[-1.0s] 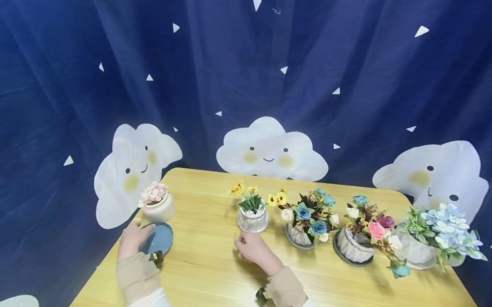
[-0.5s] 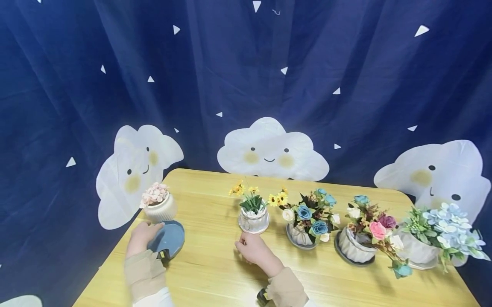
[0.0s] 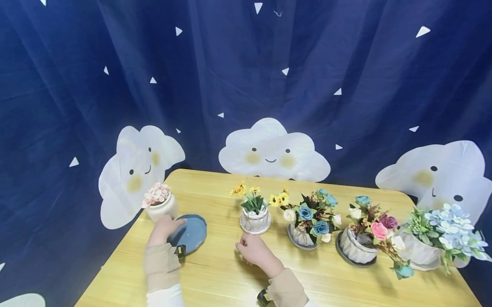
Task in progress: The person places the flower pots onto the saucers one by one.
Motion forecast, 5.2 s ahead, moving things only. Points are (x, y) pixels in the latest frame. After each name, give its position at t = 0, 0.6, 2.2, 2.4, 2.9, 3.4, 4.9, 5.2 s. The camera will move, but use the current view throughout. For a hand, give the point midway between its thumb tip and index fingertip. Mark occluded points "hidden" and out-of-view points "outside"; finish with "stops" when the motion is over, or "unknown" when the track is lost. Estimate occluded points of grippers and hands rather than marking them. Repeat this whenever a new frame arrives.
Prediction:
blue saucer: (188, 235) (206, 230) (213, 230) stops
cream ribbed pot with pale pink flowers: (161, 205) (161, 205) (161, 205) (161, 205) (160, 205) (160, 204) (164, 198) (169, 197)
left hand: (177, 221) (197, 217) (169, 220) (164, 222) (151, 212) (154, 206) (160, 193) (166, 191)
right hand: (237, 249) (229, 246) (229, 240) stops

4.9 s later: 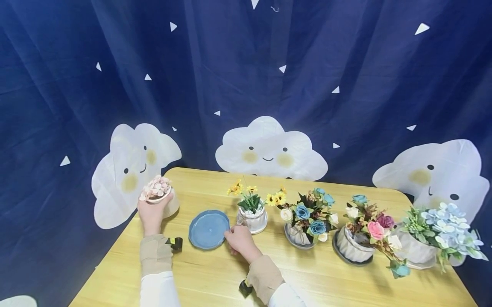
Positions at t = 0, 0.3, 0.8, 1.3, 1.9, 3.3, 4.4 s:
cream ribbed pot with pale pink flowers: (160, 198) (165, 196) (178, 197) (192, 204) (203, 214) (207, 221) (207, 221)
left hand: (156, 193) (162, 191) (175, 193) (189, 199) (200, 207) (205, 215) unknown

